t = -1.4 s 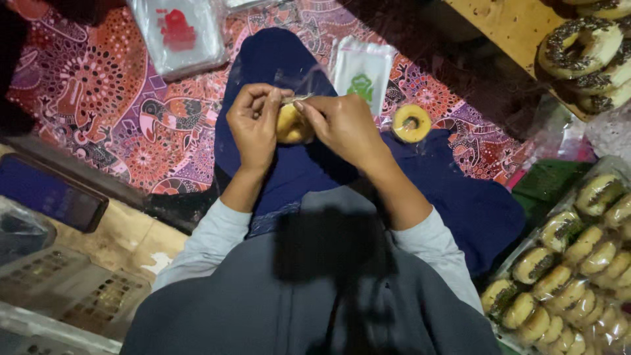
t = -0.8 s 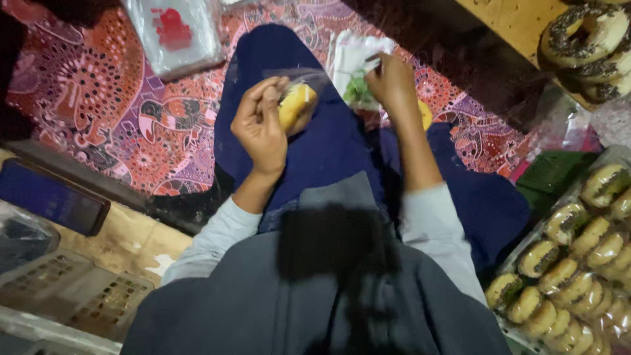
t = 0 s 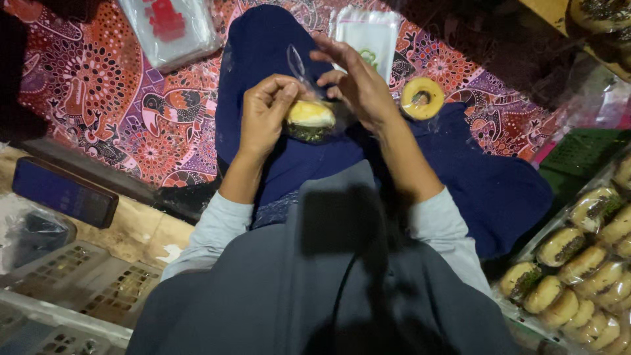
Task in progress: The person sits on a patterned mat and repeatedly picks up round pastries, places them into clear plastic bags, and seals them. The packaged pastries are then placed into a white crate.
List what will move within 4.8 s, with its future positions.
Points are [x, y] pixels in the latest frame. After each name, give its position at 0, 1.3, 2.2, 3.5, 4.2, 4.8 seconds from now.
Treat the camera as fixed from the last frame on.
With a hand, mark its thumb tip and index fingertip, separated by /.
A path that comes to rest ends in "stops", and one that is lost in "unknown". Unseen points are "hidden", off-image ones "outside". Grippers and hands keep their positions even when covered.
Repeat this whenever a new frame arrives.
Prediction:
bagged ring donut: [311, 119] [317, 83] [431, 105] stops
chocolate sprinkle and cream donut: hidden hidden hidden outside outside [304, 25]
clear plastic bag with green logo: hidden hidden [378, 64] outside outside [296, 27]
left hand: [294, 86]/[303, 93] [299, 97]/[297, 103] [377, 6]/outside outside [434, 4]/outside [337, 67]/[327, 36]
right hand: [353, 52]/[318, 46] [352, 83]/[357, 78] [409, 31]/[408, 26] outside outside [328, 53]/[342, 5]

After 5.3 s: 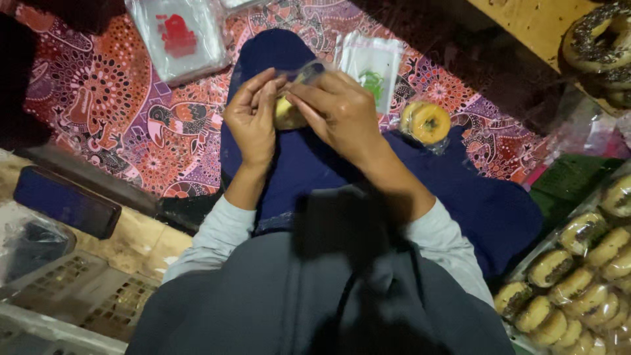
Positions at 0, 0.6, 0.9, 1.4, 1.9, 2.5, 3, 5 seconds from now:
chocolate sprinkle and cream donut: [288, 109] [302, 92] [301, 96] [304, 97] [298, 74] [366, 101] [426, 125] [426, 125]
clear plastic bag with green logo: [293, 99] [301, 86] [301, 92] [302, 101] [298, 74] [366, 103] [426, 128] [426, 128]
clear plastic bag with green logo: hidden hidden hidden hidden hidden hidden [374, 81] [457, 3]
left hand: [271, 87]/[273, 76] [275, 79]/[285, 70] [297, 87]/[300, 80] [311, 102]/[289, 80] [261, 95]/[266, 101] [345, 97]/[342, 95] [366, 55]/[371, 47] outside
right hand: [295, 97]/[290, 86] [341, 72]/[342, 43] [308, 84]/[300, 54] [323, 109]/[325, 83] [344, 73]/[346, 87] [382, 81]/[388, 77] [503, 119]/[491, 111] [572, 67]/outside

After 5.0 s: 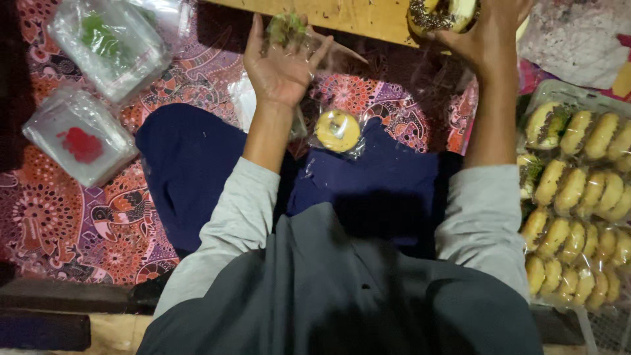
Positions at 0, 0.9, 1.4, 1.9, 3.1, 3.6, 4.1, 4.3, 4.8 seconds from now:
chocolate sprinkle and cream donut: [444, 13] [320, 53] [251, 108] [192, 215] [211, 197] [210, 213] [184, 176] [194, 177] [265, 146]
clear plastic bag with green logo: [289, 37] [314, 57] [249, 111] [193, 203] [208, 190] [214, 205] [183, 174] [193, 177] [264, 148]
left hand: [256, 24]/[283, 10] [334, 104]/[306, 70] [277, 167]/[270, 146] [152, 193]/[162, 187] [149, 189]/[149, 173] [179, 187]/[191, 188] [138, 190]/[148, 193] [159, 193]/[163, 201] [240, 172]/[237, 177]
right hand: [429, 44]/outside [310, 83]/[356, 40] [268, 139]/[273, 90] [202, 168]/[199, 153] [215, 186]/[209, 161] [208, 122]/[210, 122] [217, 148]/[229, 157] [220, 155]/[235, 164] [278, 137]/[278, 130]

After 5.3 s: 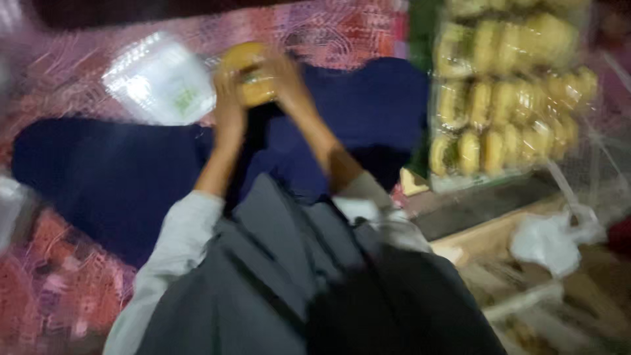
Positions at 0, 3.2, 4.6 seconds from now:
chocolate sprinkle and cream donut: [246, 67] [532, 8] hidden
clear plastic bag with green logo: [246, 69] [530, 10] hidden
left hand: [244, 75]/[239, 60] [442, 9]/outside [406, 69]/[401, 27]
right hand: [267, 57]/[269, 49] [551, 1]/[544, 16] [511, 8]/[509, 14]

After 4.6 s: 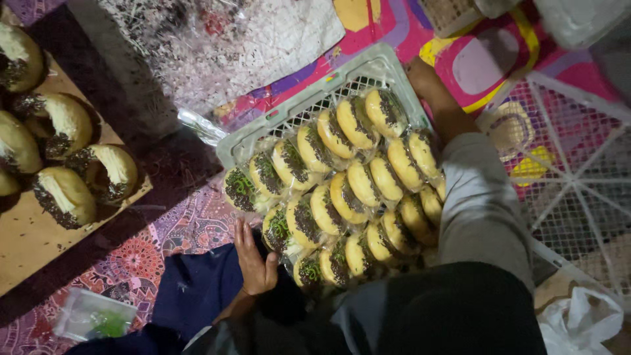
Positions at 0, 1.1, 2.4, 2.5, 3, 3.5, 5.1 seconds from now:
left hand: [272, 251]/[246, 226] [291, 238]/[260, 215] [293, 236]/[259, 210] [292, 236]/[258, 211] [266, 283]/[252, 261] [251, 304]/[232, 281] unknown
right hand: [390, 73]/[400, 71] [386, 91]/[398, 67] [349, 117]/[384, 69] [345, 119]/[384, 72] [316, 145]/[344, 101] [289, 170]/[300, 134] [424, 191]/[446, 160]

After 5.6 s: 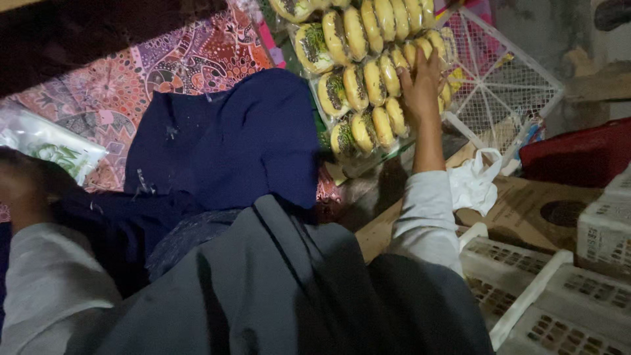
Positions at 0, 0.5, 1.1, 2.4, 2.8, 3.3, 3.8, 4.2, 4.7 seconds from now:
clear plastic bag with green logo: [51, 148] [51, 148] [53, 134] outside outside outside outside outside outside
left hand: [20, 156]/[16, 158] [22, 130]/[42, 134] [81, 116]/[64, 100] outside outside outside outside outside outside
right hand: [401, 71]/[421, 49] [352, 67]/[371, 37] [167, 95]/[164, 85] outside outside outside outside outside outside

